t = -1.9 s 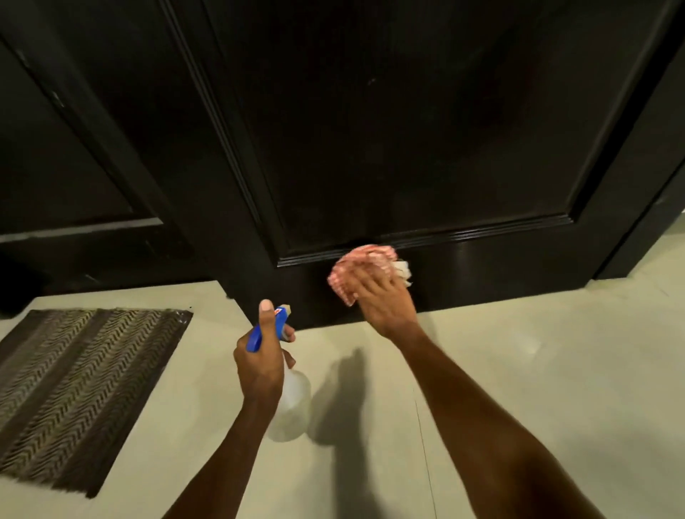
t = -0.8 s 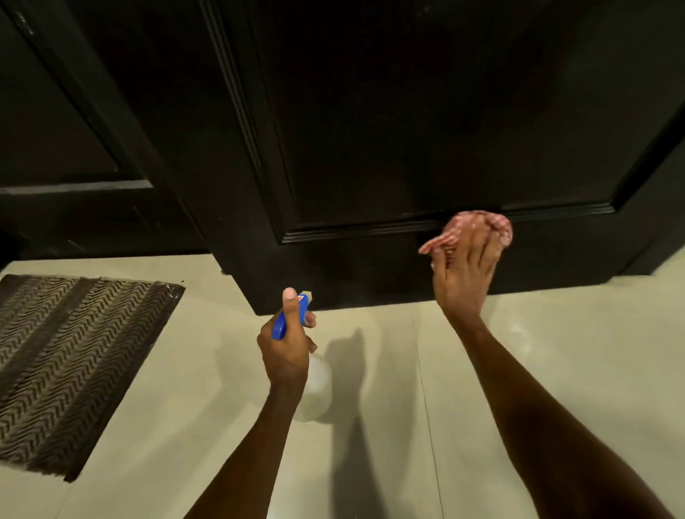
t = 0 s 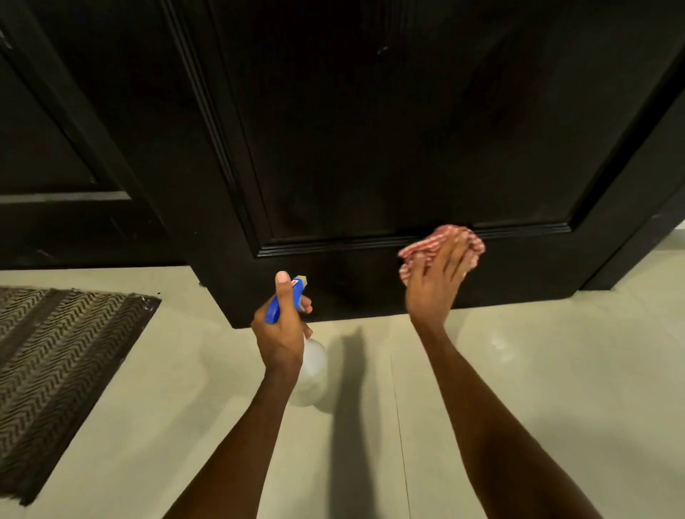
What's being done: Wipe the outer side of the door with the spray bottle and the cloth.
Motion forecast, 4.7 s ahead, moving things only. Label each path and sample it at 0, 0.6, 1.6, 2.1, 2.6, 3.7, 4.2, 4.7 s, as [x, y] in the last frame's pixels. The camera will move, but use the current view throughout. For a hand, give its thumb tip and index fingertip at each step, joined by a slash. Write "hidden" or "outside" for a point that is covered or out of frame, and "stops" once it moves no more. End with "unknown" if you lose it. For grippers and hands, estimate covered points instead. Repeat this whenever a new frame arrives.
spray bottle with blue trigger head: [303, 351] [345, 333] [288, 368] [224, 390] [291, 375] hidden hidden hidden
red and white checkered cloth: [442, 250] [435, 248] [415, 250] [284, 306] [434, 296] hidden hidden hidden
left hand: [280, 277]/[307, 292] [342, 246]/[360, 284] [266, 288]/[294, 301] [189, 316]/[224, 337] [273, 304]/[296, 318] unknown
right hand: [421, 255]/[449, 236] [416, 272]/[428, 236] [382, 256]/[415, 236] [284, 338]/[264, 323] [429, 327]/[418, 292] unknown

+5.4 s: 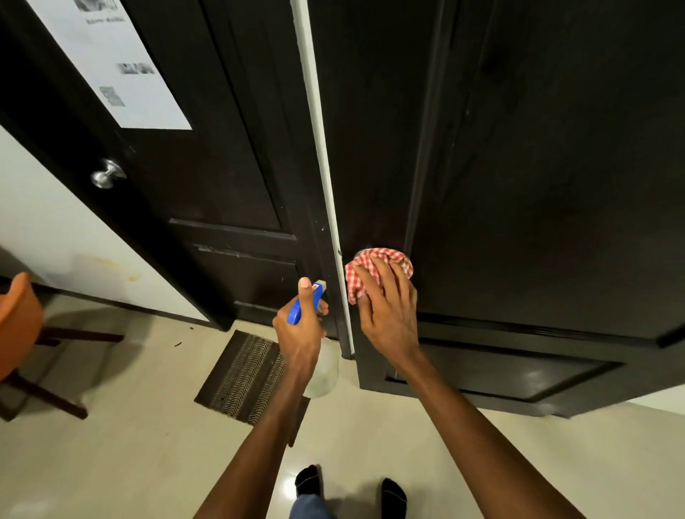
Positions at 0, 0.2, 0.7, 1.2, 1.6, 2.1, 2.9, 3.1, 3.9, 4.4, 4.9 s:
spray bottle with blue trigger head: [320, 348] [310, 337] [294, 338] [287, 318] [284, 311] [274, 316] [303, 312] [305, 307] [292, 304] [285, 302] [283, 303]
red and white checkered cloth: [376, 270] [381, 268] [370, 294] [371, 257] [370, 260] [374, 261] [367, 282] [366, 278] [369, 261] stops
dark panelled door with silver knob: [503, 209] [503, 214] [534, 216] [541, 220] [551, 216] stops
left hand: [303, 285]/[322, 302] [295, 275]/[316, 294] [295, 280]/[314, 305] [290, 258]/[315, 287] [287, 252]/[307, 279] [279, 256]/[299, 279] [325, 244]/[331, 277] [330, 240]/[329, 270] [310, 237]/[320, 270] [299, 239]/[312, 267] [294, 241]/[309, 269]
right hand: [362, 296]/[364, 265] [347, 309]/[344, 279] [385, 276]/[385, 273] [355, 269]/[369, 249] [350, 278]/[362, 256] [343, 280]/[349, 263] [364, 276]/[388, 261] [361, 276]/[386, 260] [357, 267]/[378, 249] [352, 279]/[365, 254] [342, 278]/[351, 257]

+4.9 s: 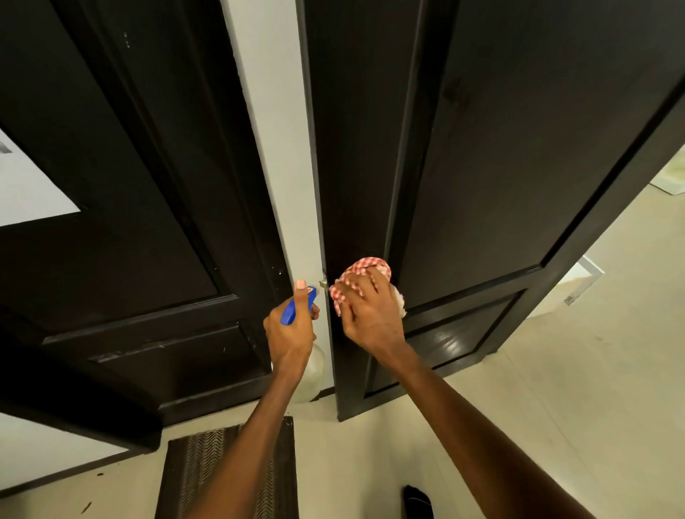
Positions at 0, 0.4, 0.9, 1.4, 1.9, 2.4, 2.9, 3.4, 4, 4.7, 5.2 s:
spray bottle with blue trigger head: [309, 355] [315, 361] [301, 386] [302, 384] [289, 383] [293, 397] [298, 394] [296, 379] [302, 373] [325, 364] [317, 365]
red and white checkered cloth: [364, 280] [365, 290] [343, 313] [358, 292] [352, 292] [362, 291] [360, 318] [397, 328] [377, 304] [382, 299] [380, 296]
left hand: [299, 286]/[315, 310] [304, 296]/[321, 318] [284, 318]/[304, 341] [289, 314]/[308, 336] [270, 313]/[291, 332] [277, 326]/[297, 345] [286, 323]/[303, 343] [283, 307]/[303, 331] [291, 302]/[310, 326] [312, 296]/[332, 319] [306, 293]/[324, 318]
right hand: [340, 307]/[340, 284] [367, 285]/[377, 272] [363, 307]/[337, 297] [352, 293]/[359, 280] [344, 298]/[358, 279] [343, 313]/[350, 296] [368, 290]/[353, 298] [423, 310]/[401, 306] [377, 316]/[361, 280] [376, 297]/[370, 278] [354, 322]/[351, 304]

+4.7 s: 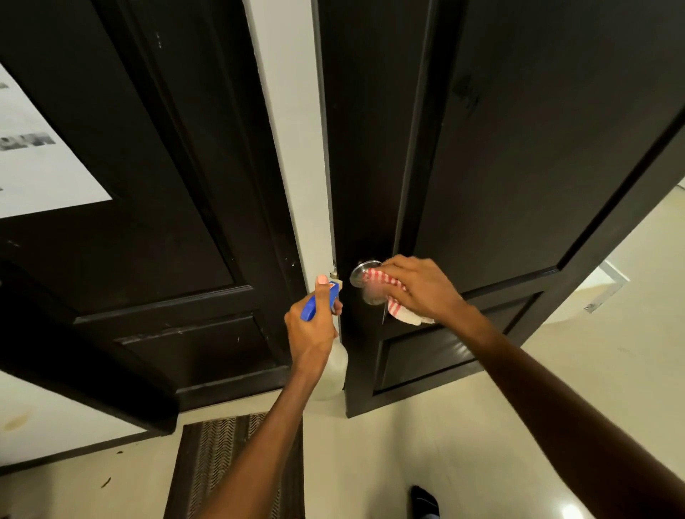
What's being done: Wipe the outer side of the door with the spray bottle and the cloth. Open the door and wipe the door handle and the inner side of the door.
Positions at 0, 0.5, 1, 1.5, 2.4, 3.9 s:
spray bottle with blue trigger head: [330, 349] [322, 349] [313, 368] [315, 368] [323, 415] outside
red and white checkered cloth: [390, 291] [387, 289] [367, 306] [362, 285] [384, 314] outside
dark panelled door with silver knob: [497, 187] [497, 187] [497, 187] [497, 187] [512, 205] outside
left hand: [320, 283]/[339, 308] [313, 280]/[331, 305] [304, 297]/[322, 323] [305, 297]/[325, 321] [307, 340]/[329, 357] outside
right hand: [383, 288]/[378, 271] [361, 313]/[359, 295] [372, 281]/[370, 280] [349, 294]/[363, 269] [372, 332]/[382, 302] outside

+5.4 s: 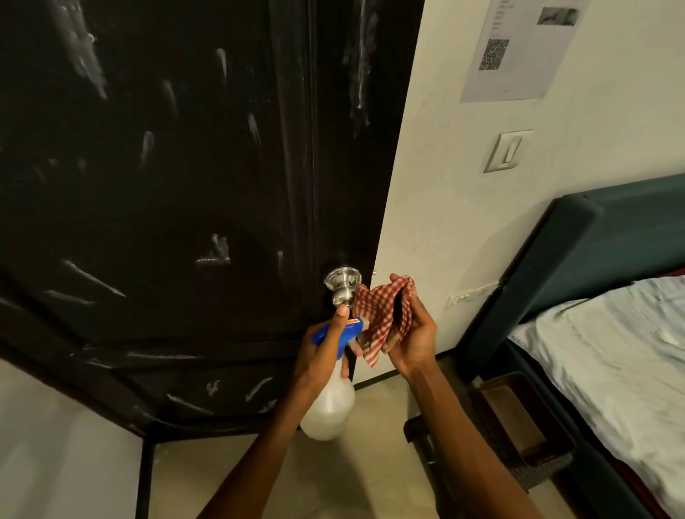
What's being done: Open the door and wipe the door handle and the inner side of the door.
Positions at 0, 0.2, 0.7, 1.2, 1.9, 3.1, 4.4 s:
spray bottle with blue trigger head: [332, 385] [335, 389] [330, 448] [372, 489] [427, 507] [416, 518] [383, 485]
red and white checkered cloth: [383, 314] [376, 316] [365, 343] [414, 337] [490, 403] [443, 421] [425, 424]
left hand: [341, 303]/[359, 335] [347, 308]/[363, 337] [321, 365]/[352, 370] [340, 371]/[393, 369] [396, 382]/[458, 397] [393, 390]/[451, 418] [402, 389]/[395, 396]
right hand: [409, 290]/[386, 282] [400, 299]/[383, 295] [389, 320]/[375, 319] [439, 321]/[425, 313] [519, 371]/[499, 360] [443, 421]/[431, 393] [435, 387]/[427, 367]

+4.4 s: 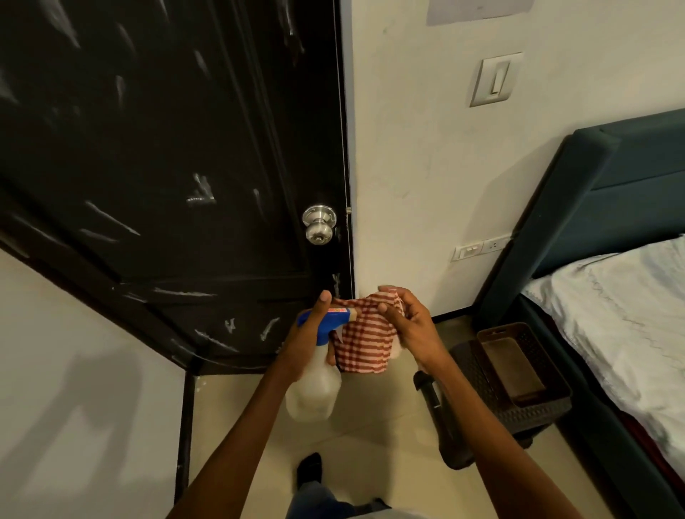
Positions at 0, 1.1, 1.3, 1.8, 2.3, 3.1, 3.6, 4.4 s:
spray bottle with blue trigger head: [317, 372] [273, 319] [262, 294] [264, 285] [265, 279] [248, 285] [239, 284] [243, 275]
red and white checkered cloth: [366, 333] [350, 161] [328, 152] [350, 183] [340, 207] [317, 217] stops
dark panelled door with silver knob: [182, 161] [135, 114] [138, 110] [168, 131] stops
left hand: [331, 293]/[344, 310] [256, 248]/[291, 268] [251, 219]/[283, 240] [266, 213]/[285, 251] [271, 208]/[289, 247] [251, 213]/[271, 252] [241, 219]/[263, 250] [236, 214]/[261, 244]
right hand: [382, 304]/[380, 289] [343, 185]/[361, 148] [316, 186]/[313, 144] [351, 200]/[358, 172] [340, 223]/[349, 197] [302, 236]/[311, 212] [306, 228]/[320, 212] [299, 255]/[301, 226]

